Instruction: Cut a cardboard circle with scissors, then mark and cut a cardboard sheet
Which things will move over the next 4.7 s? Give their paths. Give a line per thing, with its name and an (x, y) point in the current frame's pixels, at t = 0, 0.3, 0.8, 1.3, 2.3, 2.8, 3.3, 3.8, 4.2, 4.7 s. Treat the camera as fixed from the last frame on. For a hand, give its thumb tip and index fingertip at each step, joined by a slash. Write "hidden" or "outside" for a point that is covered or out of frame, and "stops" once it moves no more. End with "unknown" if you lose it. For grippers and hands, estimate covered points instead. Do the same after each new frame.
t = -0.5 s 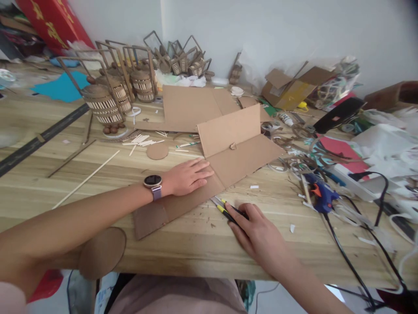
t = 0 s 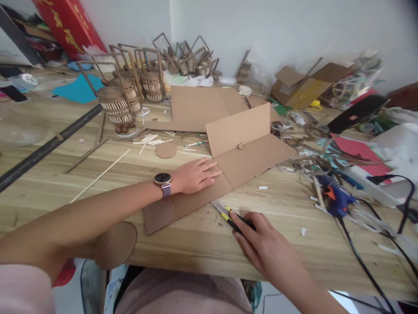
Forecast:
yellow and black utility knife: (228, 217) (221, 218) (210, 219) (178, 242) (191, 233) (193, 234) (201, 229) (192, 228) (180, 233) (183, 231)
left hand: (214, 180)/(220, 171) (214, 180)/(219, 172) (214, 180)/(220, 171) (214, 181)/(221, 170) (202, 209)/(205, 168) (197, 213)/(202, 172) stops
right hand: (236, 228)/(228, 211) (229, 230)/(221, 212) (221, 235)/(213, 216) (197, 248)/(184, 234) (205, 247)/(194, 230) (206, 250)/(197, 231) (215, 246)/(203, 226) (204, 243)/(194, 226) (194, 244)/(182, 230) (199, 238)/(185, 227)

